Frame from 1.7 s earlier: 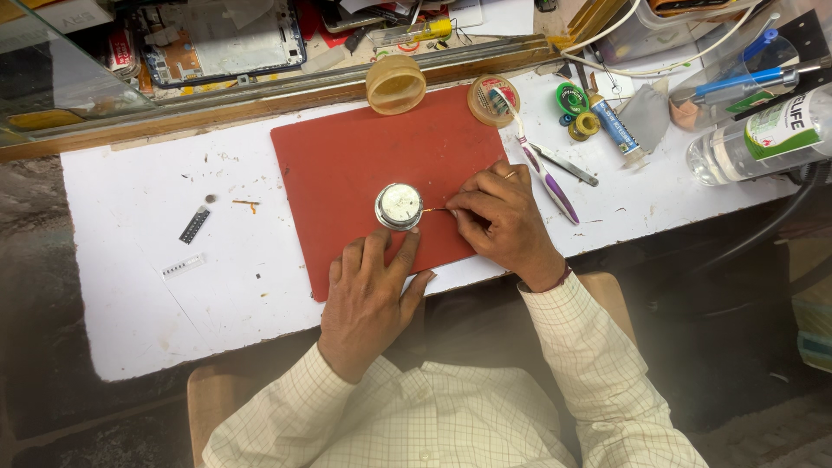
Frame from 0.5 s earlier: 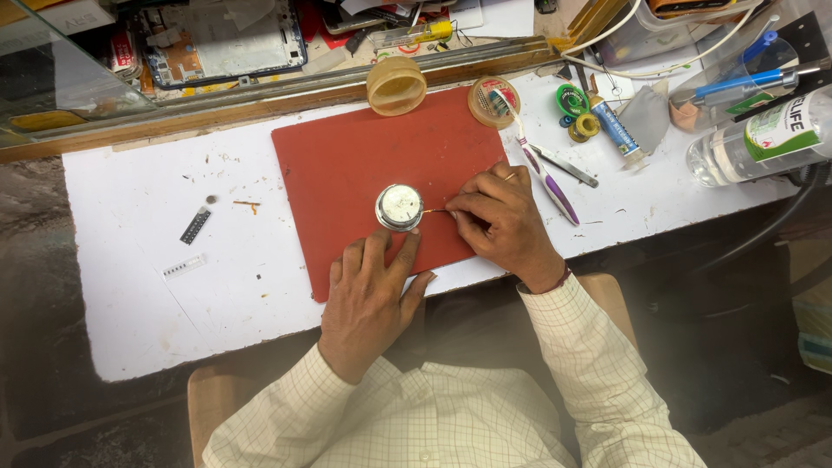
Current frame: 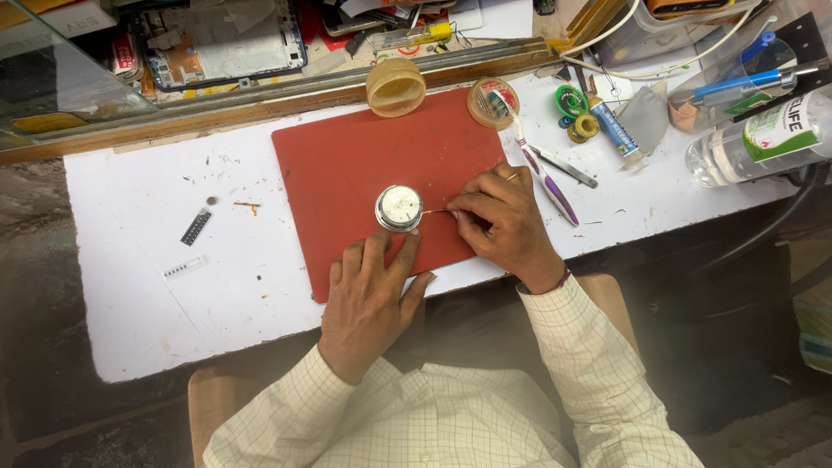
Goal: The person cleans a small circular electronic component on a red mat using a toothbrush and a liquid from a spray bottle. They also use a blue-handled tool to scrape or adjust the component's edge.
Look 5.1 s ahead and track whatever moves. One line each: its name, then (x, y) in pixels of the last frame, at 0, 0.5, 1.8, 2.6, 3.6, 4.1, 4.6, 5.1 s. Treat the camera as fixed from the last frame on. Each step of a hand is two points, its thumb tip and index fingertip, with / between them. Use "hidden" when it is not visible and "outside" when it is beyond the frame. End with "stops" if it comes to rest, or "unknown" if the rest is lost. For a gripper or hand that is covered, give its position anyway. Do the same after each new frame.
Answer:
right hand: (457, 212)/(452, 210) (458, 213)/(453, 209) (456, 214)/(452, 210) (456, 213)/(451, 211) (458, 211)/(452, 209) (449, 232)/(449, 227) stops

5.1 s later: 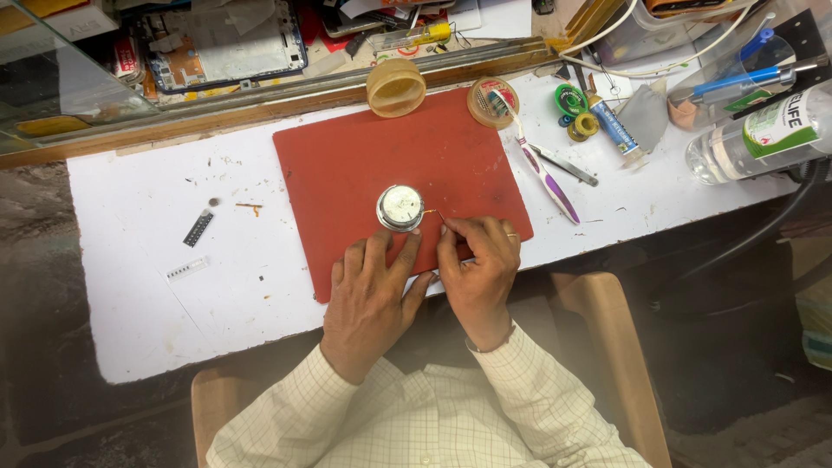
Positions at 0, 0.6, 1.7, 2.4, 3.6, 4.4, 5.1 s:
purple and white toothbrush: (536, 164) (536, 164) (470, 276) (455, 278) (462, 282) (459, 286) (447, 258)
small metal scalpel blade: (443, 220) (491, 195) (501, 210) stops
left hand: (430, 276)/(412, 234) (431, 275)/(411, 233) (426, 273)/(399, 212) stops
right hand: (446, 228)/(445, 221) (494, 197)/(496, 191) (488, 329)/(487, 289) (465, 332)/(465, 282) (477, 346)/(474, 298) (474, 346)/(472, 294) (460, 320)/(460, 272)

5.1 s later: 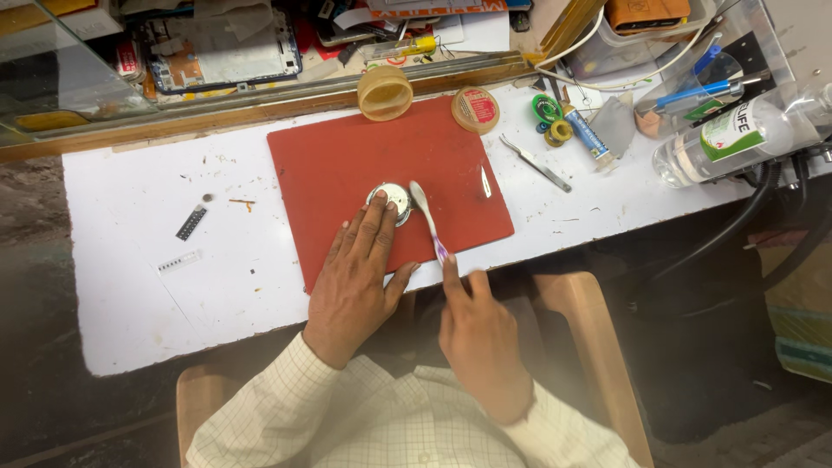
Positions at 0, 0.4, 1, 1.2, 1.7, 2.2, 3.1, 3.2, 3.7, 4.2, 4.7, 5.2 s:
purple and white toothbrush: (438, 246) (437, 239) (490, 170) (476, 152) (475, 135) (483, 142) stops
clear spray bottle with green label: (732, 138) (732, 138) (732, 138) (732, 138) (732, 138) (732, 138) (718, 173) (614, 234) (535, 282) (502, 291) (711, 147) (705, 137)
right hand: (452, 307)/(451, 260) (450, 305)/(449, 257) (513, 216)/(507, 183) (498, 193)/(489, 163) (492, 175)/(488, 143) (713, 144)/(740, 161) (780, 120)/(785, 96) (616, 180)/(637, 135) (502, 220)/(504, 186) (450, 225)/(452, 190) outside/(793, 111) (784, 105)/(818, 90)

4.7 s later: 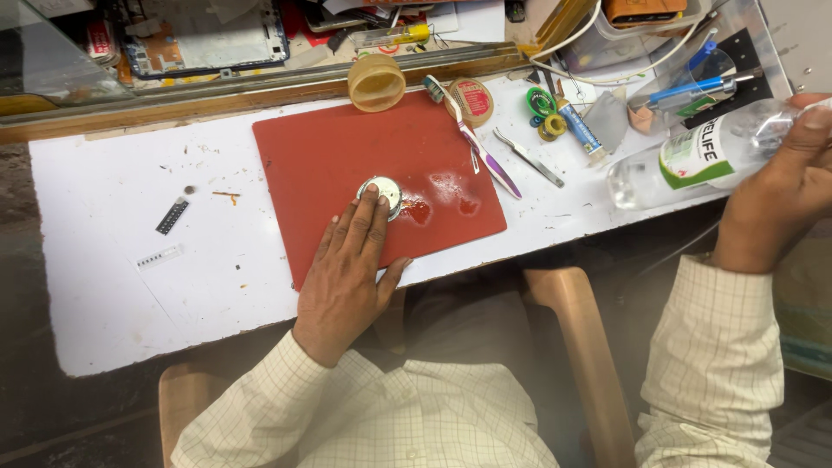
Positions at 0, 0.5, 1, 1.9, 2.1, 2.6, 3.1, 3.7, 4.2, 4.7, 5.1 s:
purple and white toothbrush: (476, 144) (476, 144) (476, 144) (476, 144) (476, 144) (476, 144) (478, 142) (463, 248) (435, 254) (442, 261) (454, 238)
right hand: (820, 125)/(781, 120) (773, 115)/(805, 101) (450, 249)/(456, 187) (469, 194)/(476, 163) (449, 249)/(460, 189) (437, 255)/(450, 192) (481, 161)/(488, 143) (474, 289)/(468, 248) (443, 308)/(441, 262) (448, 312)/(446, 263) (460, 288)/(455, 245)

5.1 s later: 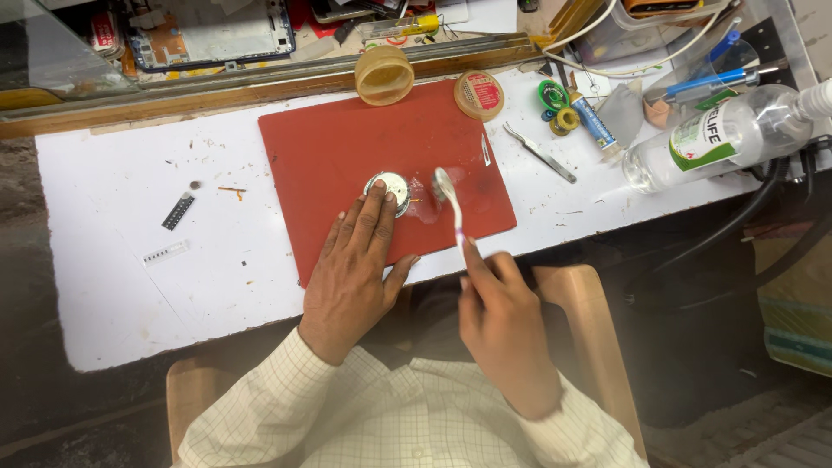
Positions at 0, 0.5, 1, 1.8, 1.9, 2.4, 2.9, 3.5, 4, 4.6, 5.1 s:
purple and white toothbrush: (460, 235) (443, 257) (443, 249) (436, 237) (433, 233) (435, 232) (436, 228) (479, 128) (489, 136) stops
left hand: (415, 256)/(387, 193) (413, 255)/(385, 193) (415, 254)/(388, 194) (414, 255)/(388, 197) (413, 255)/(387, 195) (413, 257)/(386, 195) (413, 255)/(387, 194) (414, 256)/(386, 196) (410, 254)/(382, 194) (413, 261)/(380, 200) (401, 267)/(365, 209)
right hand: (466, 286)/(461, 242) (453, 308)/(450, 254) (448, 300)/(446, 253) (442, 294)/(445, 249) (437, 280)/(440, 235) (438, 281)/(440, 236) (443, 276)/(445, 231) (491, 154)/(493, 129) outside (683, 2)/outside (778, 85)/(773, 66)

